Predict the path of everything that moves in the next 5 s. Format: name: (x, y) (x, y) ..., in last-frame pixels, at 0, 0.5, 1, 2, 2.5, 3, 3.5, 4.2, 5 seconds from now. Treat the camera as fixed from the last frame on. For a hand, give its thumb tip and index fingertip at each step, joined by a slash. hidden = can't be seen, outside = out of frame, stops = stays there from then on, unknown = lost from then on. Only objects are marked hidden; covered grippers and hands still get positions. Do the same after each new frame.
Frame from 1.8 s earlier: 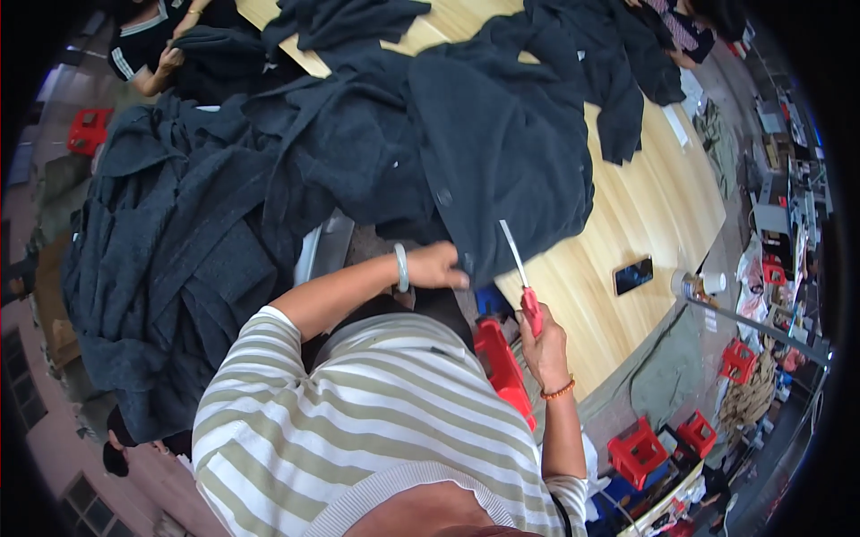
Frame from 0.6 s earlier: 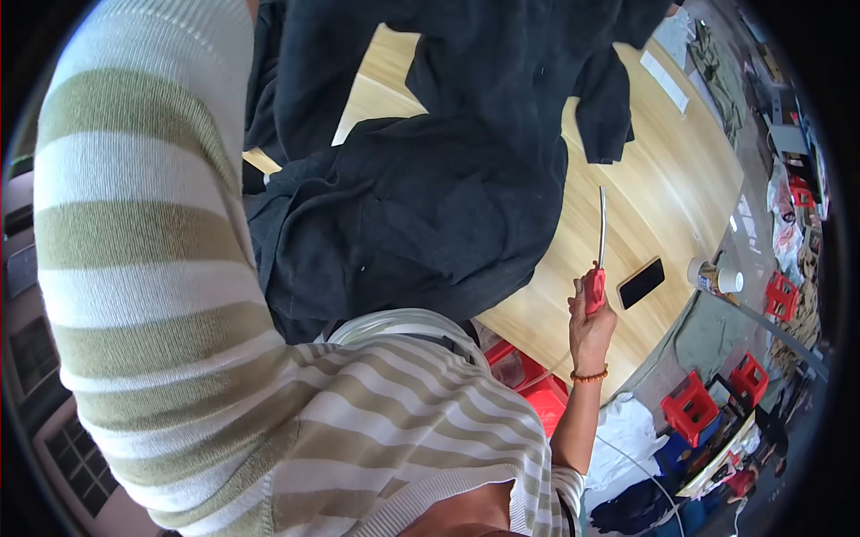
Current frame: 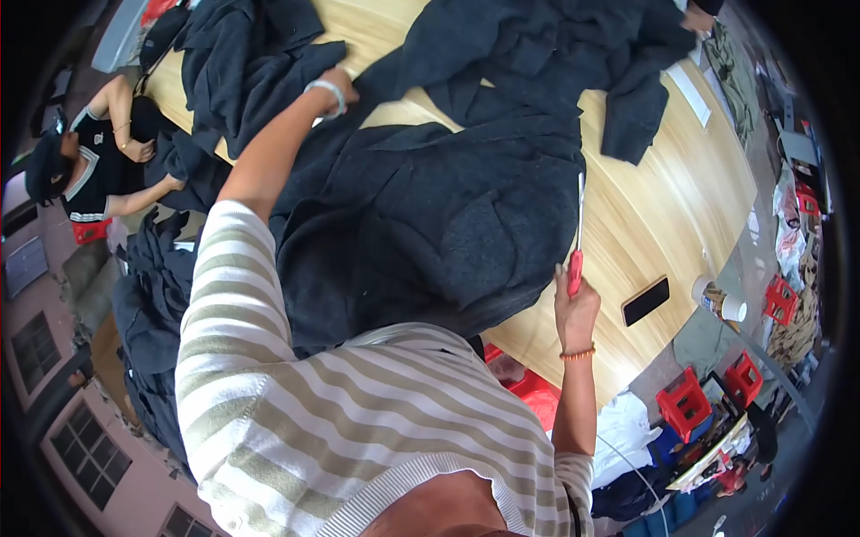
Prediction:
red air blow gun: (575, 268) (575, 239) (679, 246) (479, 294) (588, 282) (652, 290) (590, 185) (716, 252) (527, 290)
dark gray cardigan: (437, 222) (435, 225) (449, 255) (513, 240) (504, 237) (496, 262) (449, 247) (460, 233) (423, 251)
left hand: (358, 92)/(342, 87) (406, 151)/(401, 130) (412, 54)/(414, 39) (442, 276)/(448, 263) (428, 177)/(409, 171) (574, 218)/(582, 202) (416, 315)/(433, 311) (306, 137)/(315, 116) (162, 275)/(119, 335)
right hand: (556, 269)/(563, 285) (543, 252)/(572, 244) (650, 244)/(652, 261) (457, 337)/(459, 312) (567, 298)/(565, 283) (629, 288)/(629, 275) (546, 210)/(582, 214) (678, 261)/(687, 235) (532, 303)/(542, 294)

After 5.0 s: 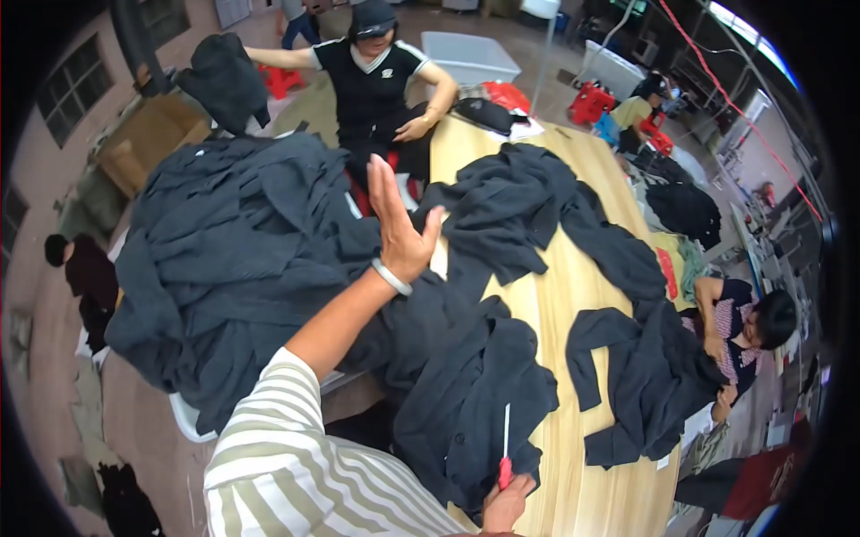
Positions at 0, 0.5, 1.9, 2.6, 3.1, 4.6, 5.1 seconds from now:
red air blow gun: (505, 470) (510, 448) (480, 500) outside outside (512, 495) (507, 421)
dark gray cardigan: (470, 396) (485, 393) (487, 394) (483, 405) (485, 393) (518, 277) (518, 277)
left hand: (438, 213)/(387, 169) (480, 373)/(472, 364) (476, 447)/(475, 447) (484, 459)/(484, 469) (480, 460)/(467, 461) (634, 259)/(644, 233) (417, 349)/(454, 335)
right hand: (501, 480)/(513, 478) (503, 457)/(514, 450) (471, 511)/(484, 511) outside outside (502, 492)/(504, 500) (492, 447)/(504, 433)

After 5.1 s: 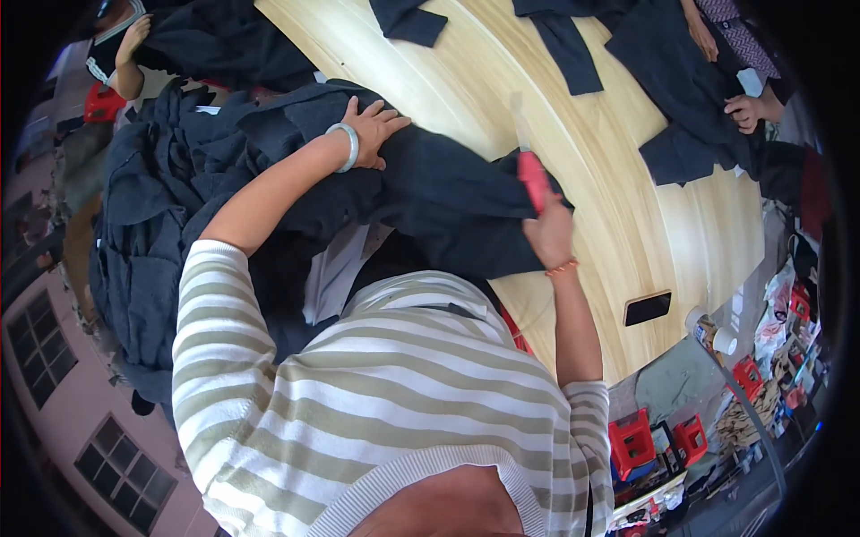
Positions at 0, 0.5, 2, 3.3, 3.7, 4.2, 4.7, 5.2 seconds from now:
red air blow gun: (533, 179) (737, 295) (605, 214) (664, 177) (667, 201) (557, 267) (538, 244) (539, 258)
dark gray cardigan: (450, 201) (549, 235) (522, 190) (562, 154) (576, 162) (549, 153) (527, 136) (540, 145)
left hand: (377, 167)/(405, 121) (474, 145)/(509, 99) (531, 142)/(548, 112) (493, 122)/(515, 102) (497, 66)/(500, 64) (435, 59)/(427, 46) (494, 147)/(481, 140) (495, 158)/(483, 160)
right hand: (533, 219)/(538, 195) (701, 290)/(706, 282) (575, 225)/(592, 217) (656, 203)/(665, 195) (655, 224)/(664, 219) (551, 288)/(564, 288) (536, 259)/(547, 250) (535, 274)/(550, 265)

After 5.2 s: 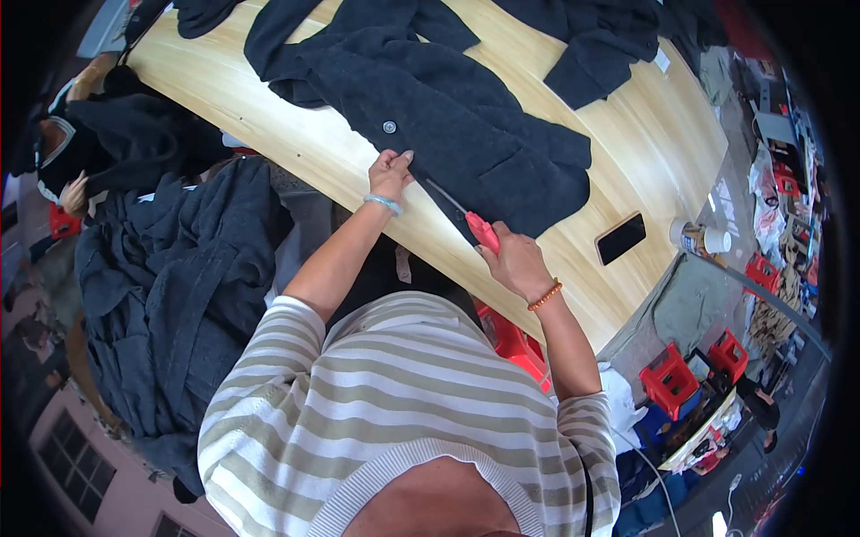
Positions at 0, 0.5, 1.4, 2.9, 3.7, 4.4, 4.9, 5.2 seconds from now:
red air blow gun: (481, 231) (487, 246) (532, 313) (516, 213) (306, 190) (241, 270) (259, 267) (259, 273)
dark gray cardigan: (443, 121) (439, 134) (446, 127) outside outside stops
left hand: (410, 152)/(400, 157) (414, 176)/(406, 170) (486, 264)/(507, 251) outside (107, 405)/(108, 411) (121, 360)/(108, 369) (125, 345)/(118, 340) (126, 348)/(120, 344)
right hand: (482, 248)/(496, 234) (490, 264)/(502, 253) (530, 329)/(541, 324) (503, 226)/(507, 215) (294, 223)/(306, 204) (248, 302)/(268, 292) (263, 297)/(289, 295) (264, 300)/(288, 298)

